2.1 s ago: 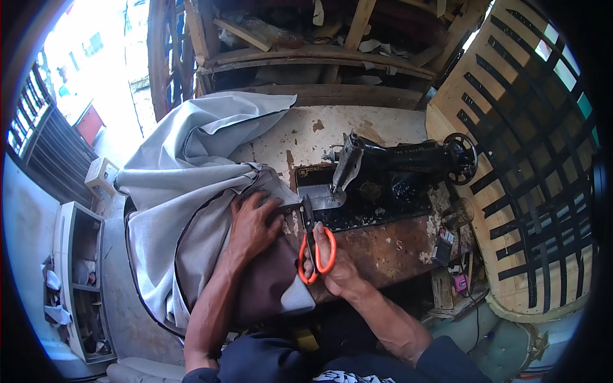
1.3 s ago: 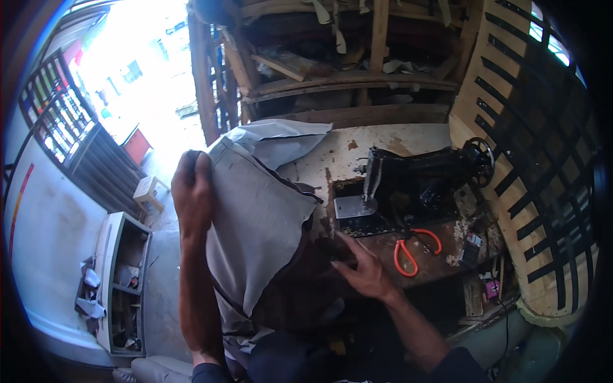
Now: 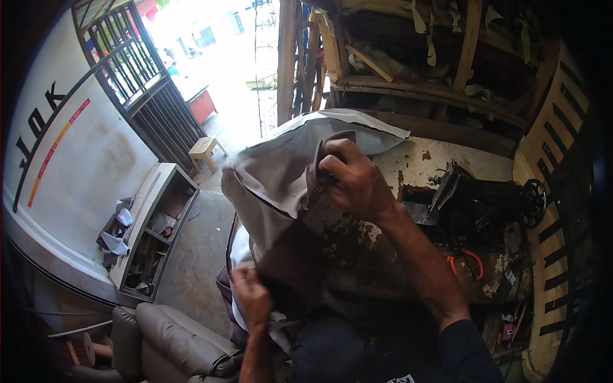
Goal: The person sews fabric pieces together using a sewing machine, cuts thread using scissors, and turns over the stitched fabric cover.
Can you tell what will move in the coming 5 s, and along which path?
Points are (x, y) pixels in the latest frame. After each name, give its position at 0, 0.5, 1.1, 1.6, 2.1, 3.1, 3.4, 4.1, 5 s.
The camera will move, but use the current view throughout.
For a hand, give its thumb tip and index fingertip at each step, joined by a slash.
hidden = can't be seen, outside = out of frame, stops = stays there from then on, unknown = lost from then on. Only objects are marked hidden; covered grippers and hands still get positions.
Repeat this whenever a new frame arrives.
grey and maroon fabric cover: (283, 206) (240, 235) (232, 237) (231, 231) (251, 237) (279, 231) stops
left hand: (249, 269)/(251, 271) (158, 276)/(148, 263) (136, 266)/(133, 261) (138, 266)/(135, 270) (191, 311)/(186, 314) (284, 351)/(282, 348) (289, 349)/(287, 347) (291, 357)/(291, 354) (289, 358)/(289, 352)
right hand: (323, 177)/(327, 170) (322, 228)/(333, 207) (279, 218)/(274, 209) (289, 223)/(273, 213) (315, 239)/(322, 213) (323, 275)/(319, 266) (331, 277)/(340, 267) (300, 308)/(300, 303) (292, 291)/(314, 302)

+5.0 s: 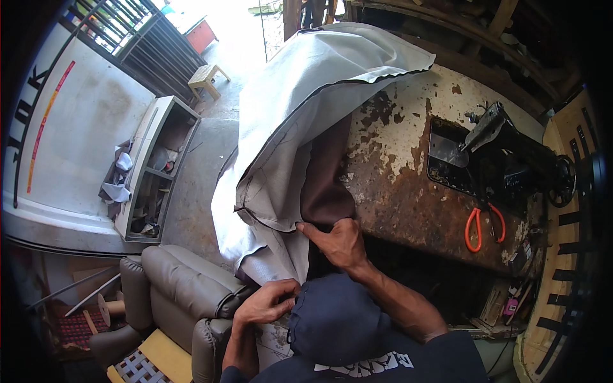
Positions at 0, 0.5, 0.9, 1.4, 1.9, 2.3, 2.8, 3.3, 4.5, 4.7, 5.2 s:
grey and maroon fabric cover: (289, 153) (302, 143) (325, 137) (333, 119) (329, 118) (388, 109) (378, 110) (356, 125) (384, 131) (383, 128) (390, 126)
left hand: (296, 304)/(296, 296) (345, 170)/(345, 158) (344, 165)/(362, 141) (336, 111)/(353, 92) (327, 95)/(322, 90) (405, 20)/(398, 17) (387, 96)/(399, 83) (354, 130)/(351, 126) (438, 153)/(440, 141) (428, 170)/(432, 159) (425, 192)/(436, 175)
right hand: (302, 227)/(326, 240) (354, 229)/(354, 248) (371, 236)/(368, 248) (371, 222)/(376, 217) (398, 192)/(406, 176) (455, 208)/(454, 194) (437, 233)/(438, 212) (441, 255)/(436, 241) (577, 156)/(578, 163) (573, 173)/(573, 184) (444, 194)/(449, 176)

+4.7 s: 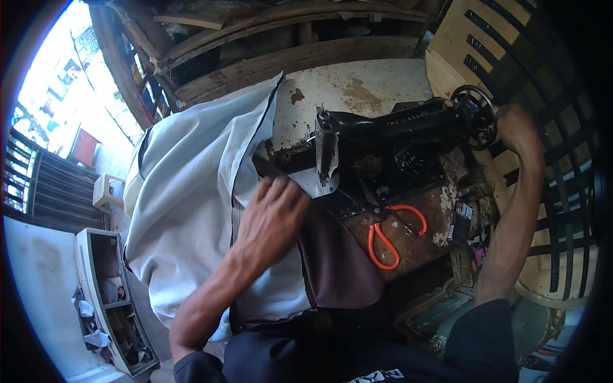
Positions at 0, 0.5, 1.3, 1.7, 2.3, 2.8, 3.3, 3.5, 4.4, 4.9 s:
left hand: (297, 217)/(295, 204) (308, 239)/(310, 214) (299, 180)/(294, 179) (293, 183)/(289, 172) (290, 186)/(289, 176) (292, 187)/(292, 178) (299, 193)/(297, 179) (300, 195)/(299, 179) (299, 195)/(300, 183) (278, 175)/(276, 161)
right hand: (485, 90)/(491, 100) (322, 241)/(318, 217) (342, 194)/(332, 174) (354, 174)/(342, 159) (367, 182)/(353, 163) (327, 179)/(333, 180) (328, 178)/(330, 175) (332, 184)/(333, 182) (334, 228)/(324, 207) (337, 232)/(326, 211)

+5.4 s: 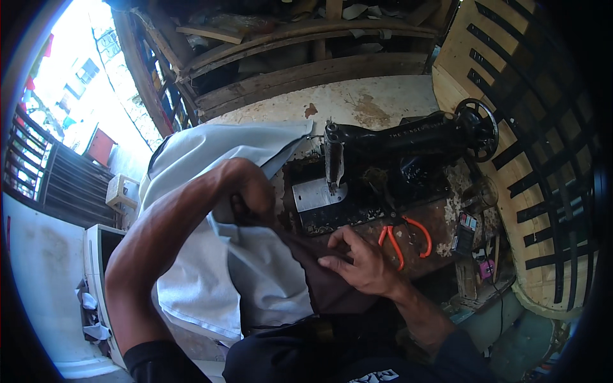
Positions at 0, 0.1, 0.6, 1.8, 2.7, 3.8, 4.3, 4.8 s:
grey and maroon fabric cover: (235, 235) (239, 232) (240, 216) (246, 202) (244, 211) (242, 221) (250, 227) (242, 222)
left hand: (264, 224)/(253, 225) (270, 215)/(268, 214) (310, 184)/(299, 176) (330, 234)/(330, 214) (327, 198)/(321, 169) (299, 170)/(299, 159) (295, 222)/(296, 202) (237, 320)/(218, 309)
right hand: (326, 256)/(332, 243) (331, 253)/(330, 235) (349, 228)/(337, 211) (377, 186)/(378, 188) (357, 213)/(371, 193) (344, 262)/(345, 263) (372, 271)/(380, 271) (332, 242)/(329, 219)

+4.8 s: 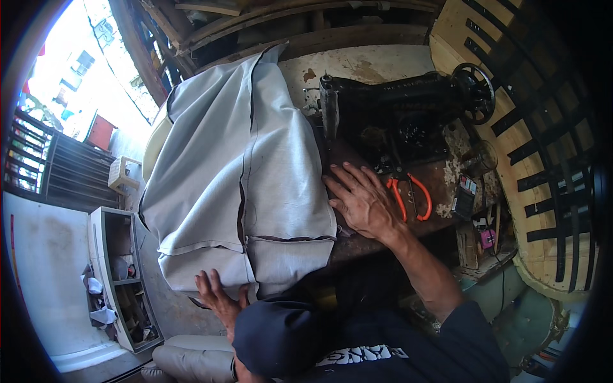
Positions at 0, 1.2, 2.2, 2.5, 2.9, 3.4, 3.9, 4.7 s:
grey and maroon fabric cover: (244, 182) (246, 176) (244, 169) (243, 168) (241, 168) (243, 167) stops
left hand: (239, 284)/(219, 272) (197, 258)/(200, 254) (312, 188)/(322, 167) (322, 176)/(321, 140) (320, 152)/(319, 118) (336, 172)/(318, 126) (343, 173)/(326, 121) (339, 189)/(334, 158)
right hand: (333, 201)/(329, 178) (351, 252)/(347, 242) (340, 177)/(344, 156) (350, 156)/(356, 137) (359, 138)/(365, 125) (359, 147)/(353, 138) (334, 119)/(330, 100) (343, 175)/(347, 175)

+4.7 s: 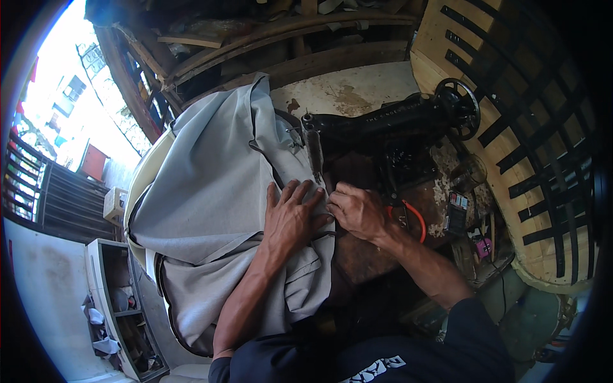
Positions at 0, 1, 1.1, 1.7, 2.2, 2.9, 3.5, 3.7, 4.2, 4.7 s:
grey and maroon fabric cover: (235, 206) (231, 214) (242, 209) (243, 209) (255, 212) (250, 212) (247, 210) (247, 212) (244, 214) (242, 211)
left hand: (328, 219)/(320, 189) (319, 235)/(311, 210) (333, 281)/(323, 251) (326, 254)/(316, 251) (337, 262)/(334, 254) (319, 243)/(324, 227) (327, 250)/(333, 238) (325, 254)/(331, 237) (327, 252)/(332, 233) (314, 248)/(329, 228)
right hand: (330, 206)/(334, 205) (454, 120)/(450, 113) (370, 218)/(356, 210) (352, 241)/(340, 232) (353, 239)/(342, 222) (356, 232)/(334, 219) (355, 239)/(341, 233) (358, 239)/(341, 231) (360, 238)/(342, 229) (358, 233)/(338, 223)

